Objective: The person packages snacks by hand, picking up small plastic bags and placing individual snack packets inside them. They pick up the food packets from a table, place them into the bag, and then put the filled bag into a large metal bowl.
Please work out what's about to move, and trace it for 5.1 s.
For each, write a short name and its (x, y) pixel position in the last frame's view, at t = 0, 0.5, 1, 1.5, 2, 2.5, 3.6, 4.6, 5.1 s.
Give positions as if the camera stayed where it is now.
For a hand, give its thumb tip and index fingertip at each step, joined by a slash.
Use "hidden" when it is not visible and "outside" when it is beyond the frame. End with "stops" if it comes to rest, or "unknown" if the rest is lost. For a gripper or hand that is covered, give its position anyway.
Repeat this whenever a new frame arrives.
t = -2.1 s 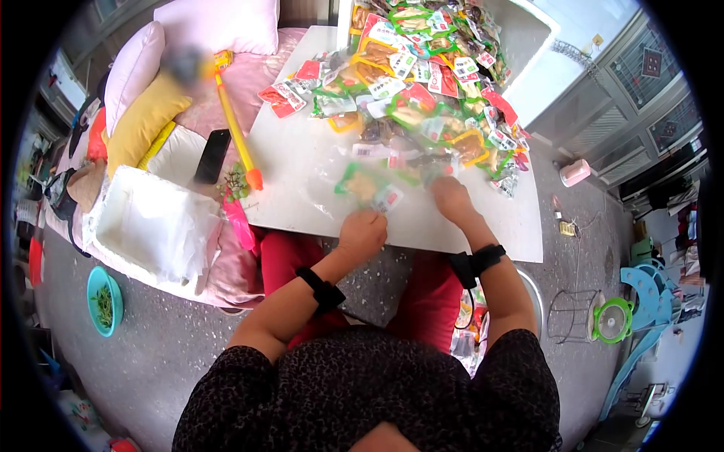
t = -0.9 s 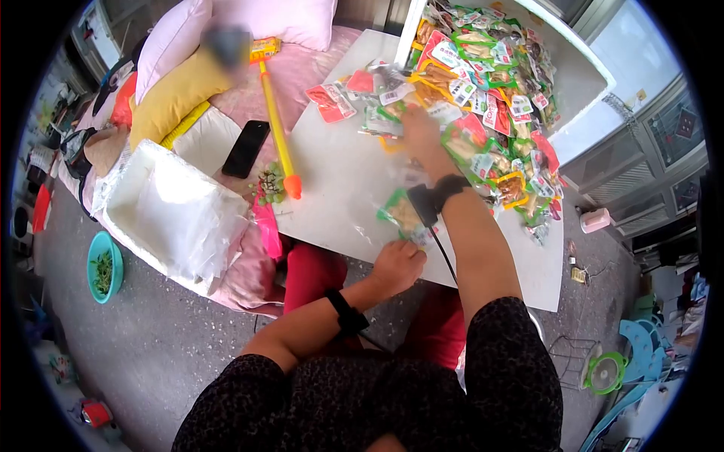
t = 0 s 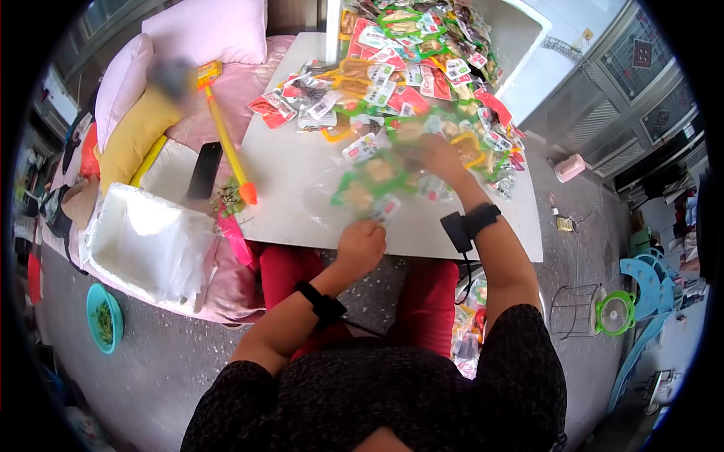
clear plastic bag: (351, 198) (354, 195) (349, 202) (348, 199) (351, 211) (351, 221) (354, 230) (348, 223) (348, 228)
green snack packet: (364, 199) (366, 197) (363, 199) (362, 199) (362, 210) (363, 217) (364, 218) (355, 209) (360, 218)
green snack packet: (373, 162) (373, 162) (373, 162) (373, 162) (373, 162) (373, 162) (373, 162) (383, 169) (437, 237)
green snack packet: hidden (473, 114) (460, 115) (455, 134) (439, 203) (425, 247) (346, 233) (332, 230) (333, 238)
left hand: (379, 238)/(379, 236) (380, 238)/(379, 237) (379, 240)/(379, 234) (380, 239)/(377, 239) (380, 249)/(377, 243) (385, 257)/(382, 249) (393, 261)/(392, 255) (379, 260)/(384, 241) (381, 260)/(381, 247)
right hand: (426, 151)/(421, 141) (468, 123)/(475, 122) (465, 110)/(470, 109) (478, 140)/(480, 141) (471, 211)/(471, 209) (457, 249)/(457, 248) (393, 248)/(388, 249) (408, 180)/(404, 172) (464, 247)/(456, 238)

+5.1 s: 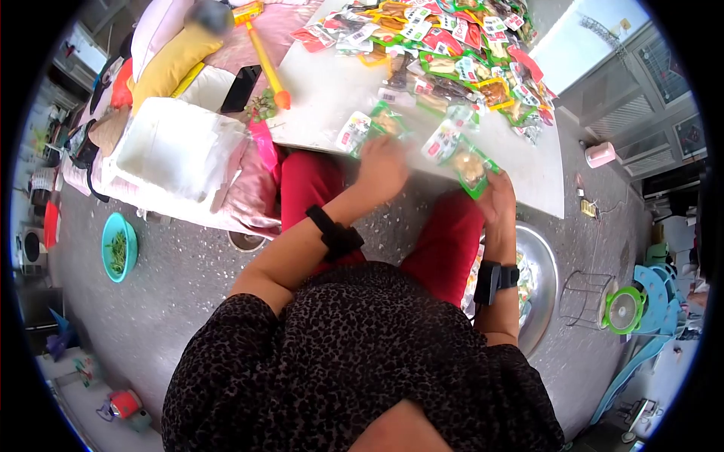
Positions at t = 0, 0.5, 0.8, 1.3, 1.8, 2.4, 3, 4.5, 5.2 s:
clear plastic bag: (376, 128) (380, 129) (379, 130) (376, 128) (375, 127) (385, 127) (416, 131) (498, 339) hidden
green snack packet: (462, 158) (435, 160) (413, 144) (397, 135) (379, 122) (382, 121) (416, 130) hidden hidden
green snack packet: (360, 134) (361, 135) (358, 132) (350, 130) (347, 128) (350, 120) hidden hidden hidden
left hand: (404, 163)/(406, 151) (406, 165)/(407, 153) (406, 167)/(413, 148) (407, 165)/(416, 147) (407, 169)/(411, 158) (392, 168)/(399, 158) (397, 92)/(403, 92) (366, 214)/(365, 215) (371, 213)/(370, 212)
right hand: (487, 168)/(479, 159) (461, 163)/(453, 155) (440, 153)/(433, 146) (424, 153)/(421, 151) (405, 145)/(400, 136) (434, 147)/(438, 126) (464, 114)/(463, 111) (516, 343)/(515, 345) (505, 333)/(504, 331)

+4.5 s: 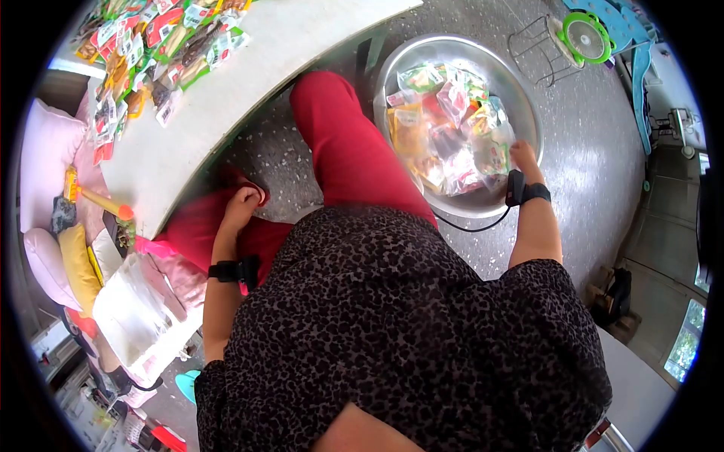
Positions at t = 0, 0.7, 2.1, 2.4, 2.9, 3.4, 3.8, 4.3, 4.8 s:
clear plastic bag: hidden hidden hidden hidden hidden hidden hidden (141, 306) (127, 299)
left hand: (256, 196)/(258, 196) (255, 193)/(256, 192) (324, 171)/(330, 163) (330, 184)/(337, 169) (279, 165)/(281, 162) (268, 163)/(273, 155) (151, 249)/(147, 242) (139, 308)/(138, 310) (121, 300)/(126, 302)
right hand: (511, 147)/(512, 149) (489, 150)/(486, 148) (464, 131)/(466, 132) (461, 126)/(462, 130) (455, 126)/(456, 130) (437, 107)/(435, 103) (339, 103)/(336, 84) (328, 108)/(325, 92) (321, 107)/(315, 94)

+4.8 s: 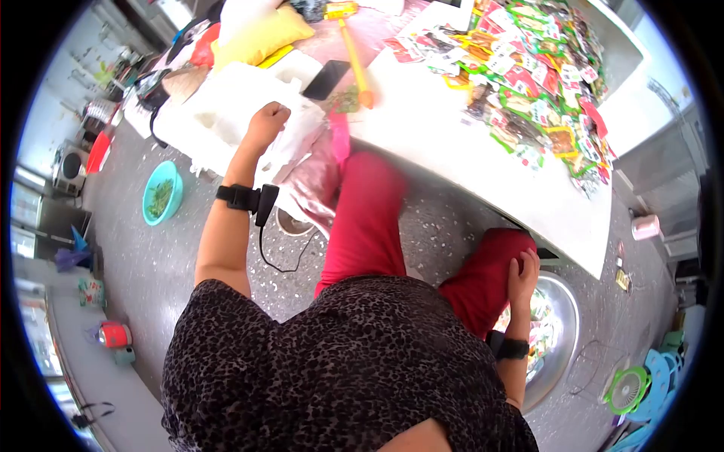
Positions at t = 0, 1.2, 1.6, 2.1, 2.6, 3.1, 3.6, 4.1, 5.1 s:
clear plastic bag: (292, 119) (473, 143) (446, 136) (445, 135) (436, 138) (438, 139) (438, 140) (447, 140) (442, 128)
clear packet with dark snack: hidden (524, 129) (524, 129) (523, 133) (524, 173) (506, 193) (503, 198) (482, 161) (454, 128)
left hand: (290, 112)/(287, 118) (474, 155)/(472, 154) (464, 168)/(461, 166) (458, 174)/(458, 169) (464, 166)/(459, 165) (465, 168)/(462, 165) (465, 166)/(462, 162) (470, 169)/(471, 167) (460, 171)/(462, 166)
right hand: (516, 262)/(524, 254) (491, 163)/(488, 163) (535, 152)/(534, 150) (539, 142)/(538, 142) (550, 203)/(551, 194) (536, 211)/(535, 203) (535, 211)/(534, 204) (505, 183)/(504, 181) (539, 157)/(541, 148)

